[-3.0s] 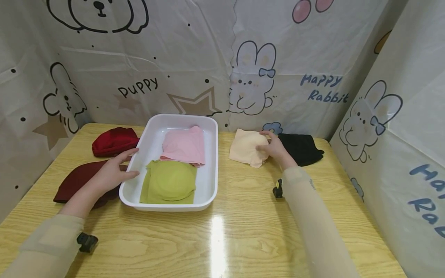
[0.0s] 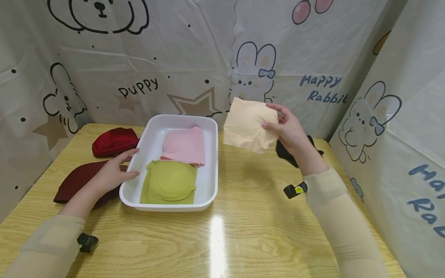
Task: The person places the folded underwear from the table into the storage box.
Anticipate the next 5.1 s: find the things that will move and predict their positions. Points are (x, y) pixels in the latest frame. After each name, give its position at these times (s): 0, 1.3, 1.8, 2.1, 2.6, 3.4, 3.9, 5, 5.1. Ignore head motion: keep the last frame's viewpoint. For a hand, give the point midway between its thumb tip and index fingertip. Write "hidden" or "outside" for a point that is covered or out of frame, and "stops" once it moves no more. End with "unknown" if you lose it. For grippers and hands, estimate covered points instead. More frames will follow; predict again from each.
peach folded underwear: (250, 125) (213, 139) (192, 153) (183, 162) (175, 173) (169, 181) stops
right hand: (262, 115) (230, 130) (208, 143) (198, 151) (188, 161) (178, 171) (179, 170) (180, 168) (181, 166)

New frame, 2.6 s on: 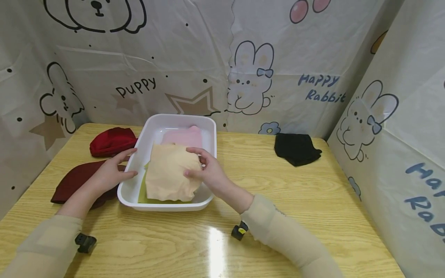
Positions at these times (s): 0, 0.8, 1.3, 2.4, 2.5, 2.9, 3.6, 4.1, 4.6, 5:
peach folded underwear: (173, 172) (168, 181) stops
right hand: (186, 161) (176, 170) (177, 169) (178, 167) (179, 165) (182, 159) (199, 143) (224, 131) (253, 122) (272, 116)

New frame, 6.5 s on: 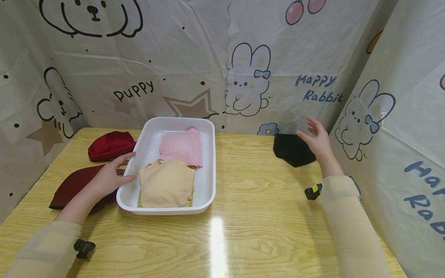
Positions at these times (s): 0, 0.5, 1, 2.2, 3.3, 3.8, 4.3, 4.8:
black folded underwear: (294, 150) (294, 150) (294, 150) (292, 149) (292, 146) (291, 145) (291, 143) (290, 140)
right hand: (300, 124) (303, 134) (304, 142) (302, 148) (301, 143) (301, 140) (300, 137) (301, 134)

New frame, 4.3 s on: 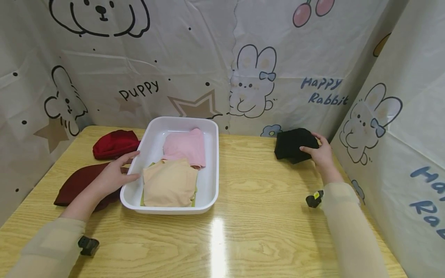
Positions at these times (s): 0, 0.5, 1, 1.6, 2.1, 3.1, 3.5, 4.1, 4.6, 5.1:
black folded underwear: (296, 145) (297, 143) (294, 138) (289, 130) (283, 125) (256, 119) (240, 119) (219, 119) (203, 123) (192, 127)
right hand: (304, 139) (305, 136) (303, 131) (299, 123) (295, 118) (272, 113) (257, 113) (235, 113) (219, 116) (207, 120)

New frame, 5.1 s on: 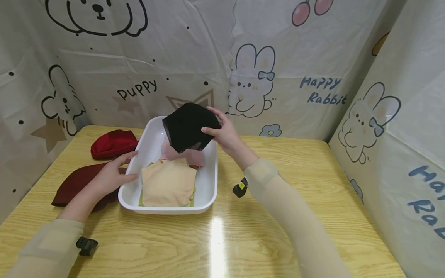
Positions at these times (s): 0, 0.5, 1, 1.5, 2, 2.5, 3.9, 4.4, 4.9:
black folded underwear: (191, 127) (186, 133) (184, 137) (180, 142) (178, 144) (178, 145) (182, 145) stops
right hand: (205, 119) (200, 123) (196, 129) (192, 134) (192, 137) (192, 135) (208, 135) (213, 151) (211, 163)

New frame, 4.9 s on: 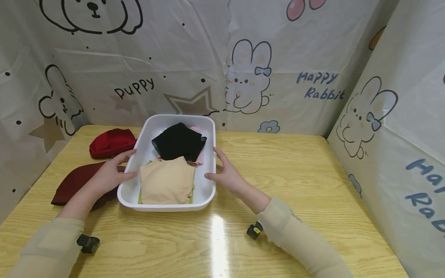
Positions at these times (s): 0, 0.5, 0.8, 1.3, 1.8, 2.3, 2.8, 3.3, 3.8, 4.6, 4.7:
dark maroon folded underwear: (81, 181) (81, 181) (81, 181) (81, 181) (81, 181) (81, 181) (81, 181) (81, 181) (87, 194) stops

